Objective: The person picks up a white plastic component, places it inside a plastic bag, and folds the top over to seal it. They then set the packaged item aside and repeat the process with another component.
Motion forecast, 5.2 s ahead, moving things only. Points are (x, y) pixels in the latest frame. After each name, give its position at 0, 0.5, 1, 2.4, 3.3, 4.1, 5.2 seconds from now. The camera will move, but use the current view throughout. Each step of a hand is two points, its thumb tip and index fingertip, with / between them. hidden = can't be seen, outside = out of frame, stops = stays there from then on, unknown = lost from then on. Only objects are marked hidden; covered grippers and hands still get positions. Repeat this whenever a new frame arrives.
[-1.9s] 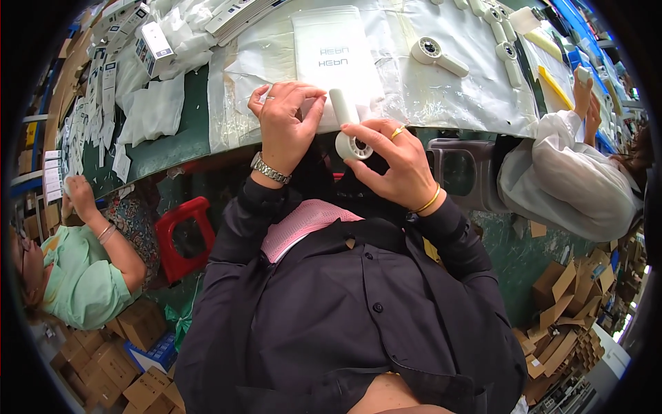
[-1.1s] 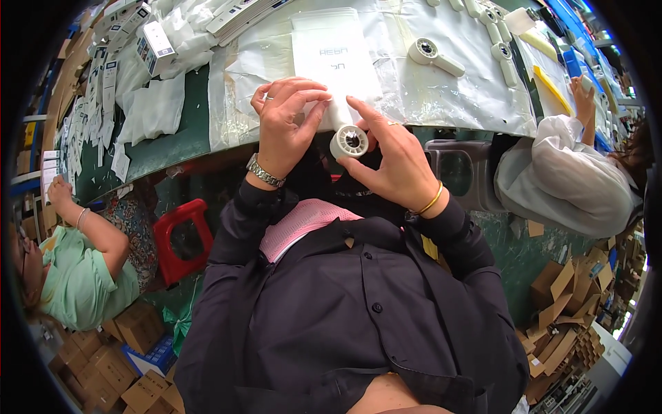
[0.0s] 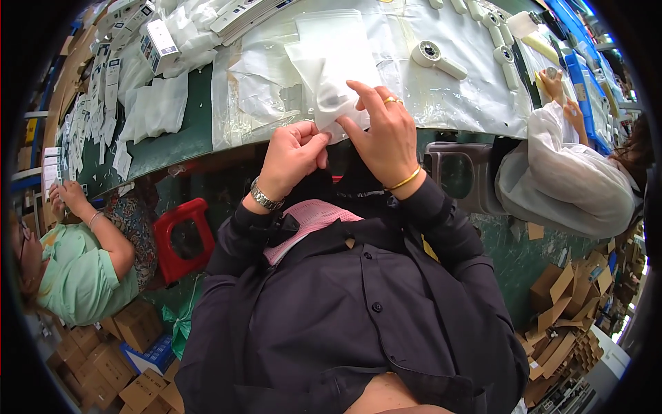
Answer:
white handheld mini fan: (332, 87) (331, 64) (327, 69) (324, 74) (323, 75) (324, 87) (175, 88)
frosted plastic bag: (331, 88) (332, 89) (327, 92) (320, 95) (321, 93) (322, 85) (174, 86)
left hand: (326, 134)/(329, 144) (309, 133)/(311, 144) (300, 121)/(302, 136) (281, 126)/(285, 136) (289, 121)/(300, 105) (301, 93)/(292, 106) (183, 99)/(169, 104)
right hand: (346, 114)/(351, 80) (358, 118)/(365, 92) (354, 145)/(355, 137) (395, 112)/(397, 105) (347, 129)/(333, 117) (345, 86)/(359, 104) (376, 79)/(377, 101)

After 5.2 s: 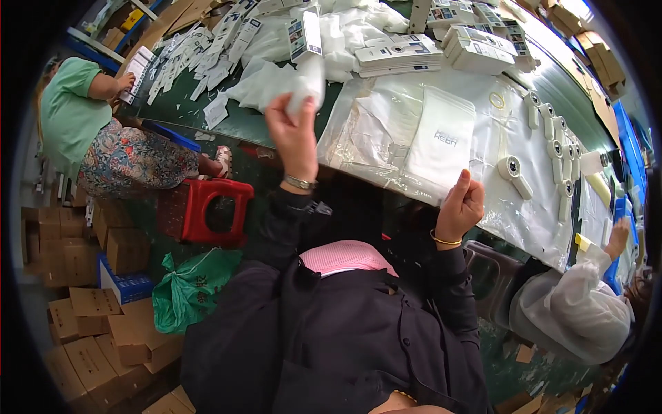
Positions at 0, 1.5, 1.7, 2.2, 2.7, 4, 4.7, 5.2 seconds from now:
left hand: (310, 100)/(293, 95) (379, 137)/(382, 131) (376, 134)/(379, 128) (376, 128)/(379, 123) (418, 185)/(423, 180) (421, 243)/(427, 237) (414, 229)/(420, 227) (416, 212)/(416, 212)
right hand: (465, 173)/(456, 190) (479, 296)/(475, 300) (497, 270)/(494, 274) (490, 279)/(488, 275) (404, 268)/(417, 263) (383, 256)/(393, 250) (379, 252)/(386, 246) (384, 242)/(395, 239)

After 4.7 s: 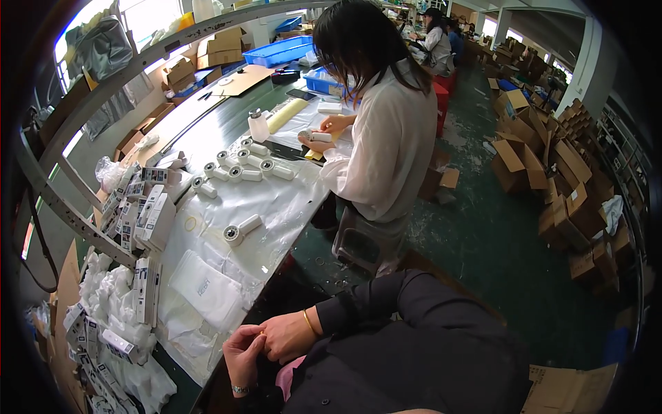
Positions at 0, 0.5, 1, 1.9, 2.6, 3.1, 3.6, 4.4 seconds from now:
white handheld mini fan: (241, 230) (241, 230) (241, 232) (213, 286) (223, 299) (224, 298) (236, 317) (230, 307)
left hand: (262, 334)/(261, 329) (249, 330)/(250, 329) (218, 331)/(218, 327) (221, 329)/(219, 327) (221, 314)/(215, 311) (219, 310)/(218, 313) (212, 311)/(210, 312) (225, 312)/(217, 308)
right hand: (286, 361)/(283, 353) (274, 357)/(274, 347) (230, 240)/(246, 222) (231, 302)/(216, 289) (241, 315)/(225, 295) (240, 315)/(228, 289) (253, 330)/(229, 306) (242, 325)/(227, 297)

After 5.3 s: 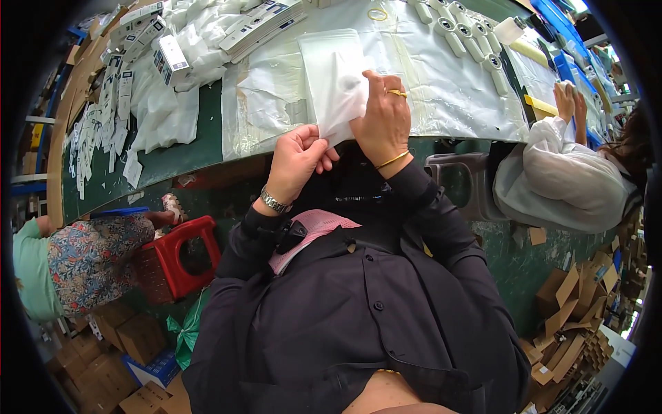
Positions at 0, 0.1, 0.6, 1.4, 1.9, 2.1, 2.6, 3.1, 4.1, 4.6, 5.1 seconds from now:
white handheld mini fan: (349, 79) (347, 78) (344, 76) (343, 79) (340, 84) (340, 84) (339, 84) (340, 87) (337, 93) stops
frosted plastic bag: (338, 91) (338, 91) (341, 94) (339, 101) (336, 105) (337, 104) (335, 100) (335, 107) (331, 113) (331, 113) (333, 108)
left hand: (326, 138)/(332, 137) (325, 135)/(328, 136) (329, 137)/(328, 145) (315, 134)/(322, 150) (312, 131)/(313, 148) (315, 133)/(316, 150) (315, 136)/(320, 150) (312, 140)/(313, 153) (273, 140)/(279, 126) (295, 151)/(305, 116) (312, 140)/(319, 126)
right hand: (355, 102)/(365, 73) (363, 108)/(372, 81) (352, 143)/(348, 131) (364, 141)/(372, 143) (360, 143)/(366, 139) (326, 152)/(332, 142) (318, 154)/(328, 146) (382, 127)/(382, 134) (415, 175)/(413, 168) (418, 154)/(423, 138) (360, 137)/(345, 125)

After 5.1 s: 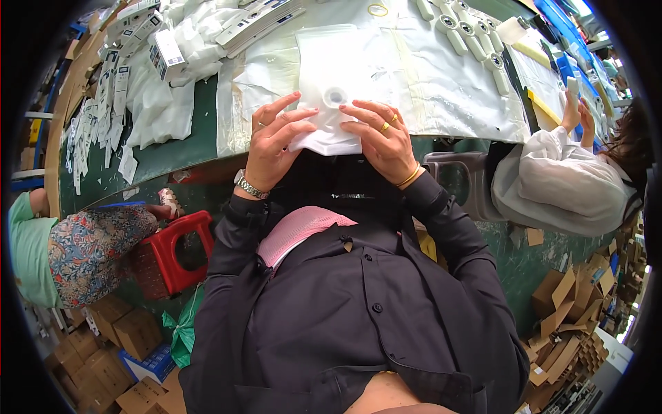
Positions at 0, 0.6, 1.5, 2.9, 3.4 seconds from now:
white handheld mini fan: (333, 88) (335, 84) (332, 87) (147, 85) hidden
frosted plastic bag: (331, 103) (333, 86) (332, 87) (147, 85) hidden
left hand: (309, 136)/(316, 121) (307, 95)/(301, 104) (346, 104)/(332, 74) (150, 86)/(141, 83) (260, 85)/(254, 71)
right hand: (358, 134)/(343, 120) (357, 94)/(367, 103) (361, 91)/(370, 82) (368, 94)/(371, 90) (353, 93)/(356, 89)

